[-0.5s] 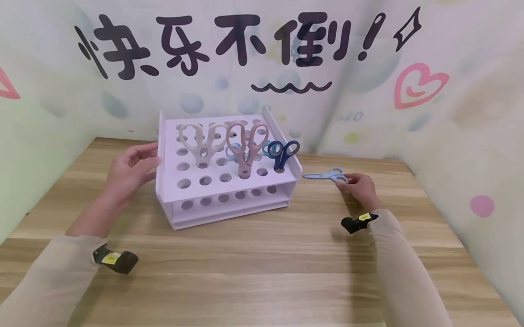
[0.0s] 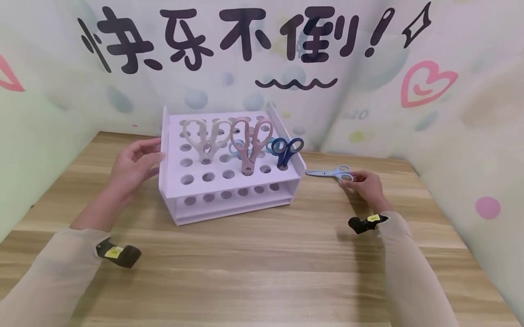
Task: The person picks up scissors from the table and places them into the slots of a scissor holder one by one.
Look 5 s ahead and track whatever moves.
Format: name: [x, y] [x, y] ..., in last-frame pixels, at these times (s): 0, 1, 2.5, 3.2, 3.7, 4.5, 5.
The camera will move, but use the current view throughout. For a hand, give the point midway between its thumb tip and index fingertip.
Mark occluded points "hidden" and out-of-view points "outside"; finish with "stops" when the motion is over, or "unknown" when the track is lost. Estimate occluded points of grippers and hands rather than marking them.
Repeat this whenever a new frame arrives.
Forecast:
light blue scissors: [332, 174] [330, 163] [321, 162] [285, 155] [234, 154] [210, 155] [209, 163]
right hand: [344, 179] [345, 164] [335, 152] [304, 137] [251, 135] [227, 139] [222, 150]

